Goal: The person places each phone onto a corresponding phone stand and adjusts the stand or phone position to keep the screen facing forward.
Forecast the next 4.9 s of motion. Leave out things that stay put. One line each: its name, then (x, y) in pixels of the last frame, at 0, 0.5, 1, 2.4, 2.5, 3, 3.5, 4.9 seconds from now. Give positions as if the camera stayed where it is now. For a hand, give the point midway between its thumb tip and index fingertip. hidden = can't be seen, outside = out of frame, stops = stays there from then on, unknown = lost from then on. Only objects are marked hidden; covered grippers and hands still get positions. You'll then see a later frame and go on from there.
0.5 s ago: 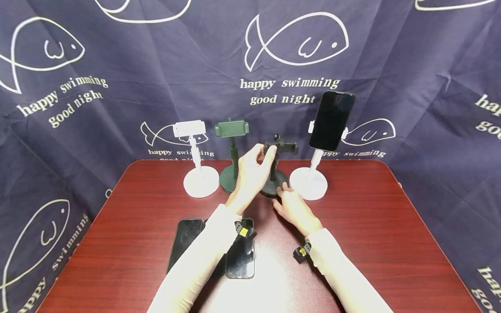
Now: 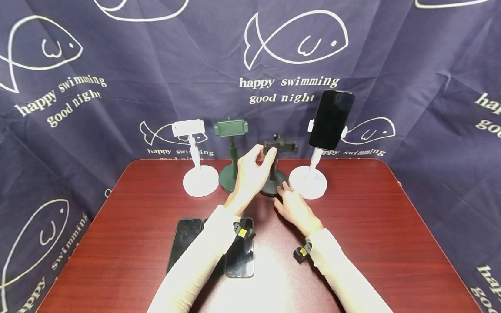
phone in a pale lavender case: (240, 249) (240, 249) (240, 249) (240, 249) (240, 249) (240, 249) (240, 247) (245, 235)
left hand: (275, 155) (275, 160) (271, 182) (244, 207) (246, 212) (246, 219) (240, 230) (249, 209)
right hand: (281, 193) (280, 195) (278, 206) (266, 247) (264, 250) (253, 251) (251, 259) (259, 256)

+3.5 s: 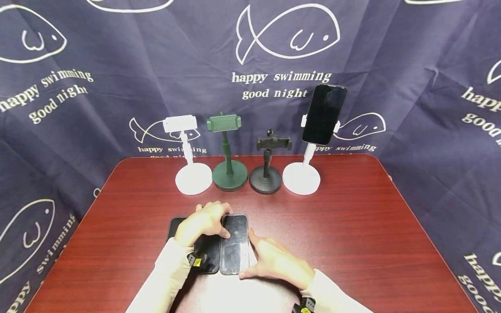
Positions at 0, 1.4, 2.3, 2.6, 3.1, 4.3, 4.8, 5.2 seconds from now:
phone in a pale lavender case: (235, 244) (240, 231) (244, 217) (248, 201) (259, 171) (252, 177) stops
left hand: (234, 228) (243, 205) (245, 190) (248, 191) (252, 200) (249, 196) stops
right hand: (246, 256) (254, 253) (258, 231) (260, 214) (274, 192) unknown

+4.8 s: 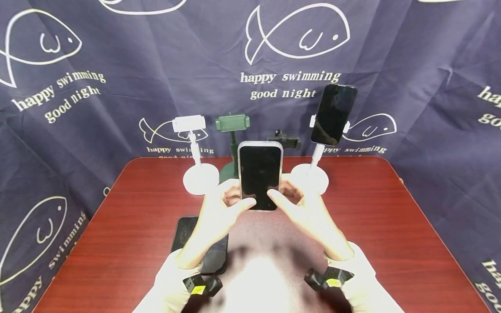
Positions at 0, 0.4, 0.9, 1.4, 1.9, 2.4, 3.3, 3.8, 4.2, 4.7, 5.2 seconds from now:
phone in a pale lavender case: (260, 177) (261, 177) (257, 180) (256, 181) (259, 178) (282, 163) (296, 150) (295, 147) (289, 148) (287, 142) (286, 142)
left hand: (259, 195) (259, 195) (257, 189) (256, 188) (259, 187) (275, 167) (267, 154) (270, 153) (273, 149) (276, 142) (278, 142)

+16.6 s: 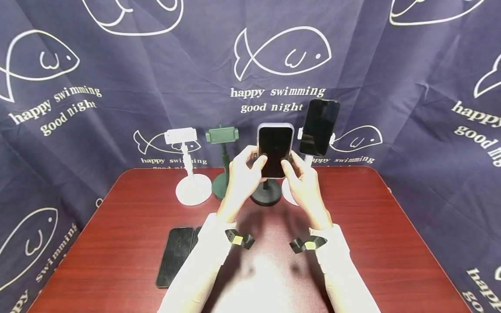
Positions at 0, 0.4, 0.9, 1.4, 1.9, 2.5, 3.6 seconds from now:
left hand: (271, 155) (269, 154) (268, 155) (270, 172) (253, 192) (237, 203) (225, 172)
right hand: (289, 156) (288, 157) (285, 164) (280, 181) (274, 195) (263, 211) (232, 202)

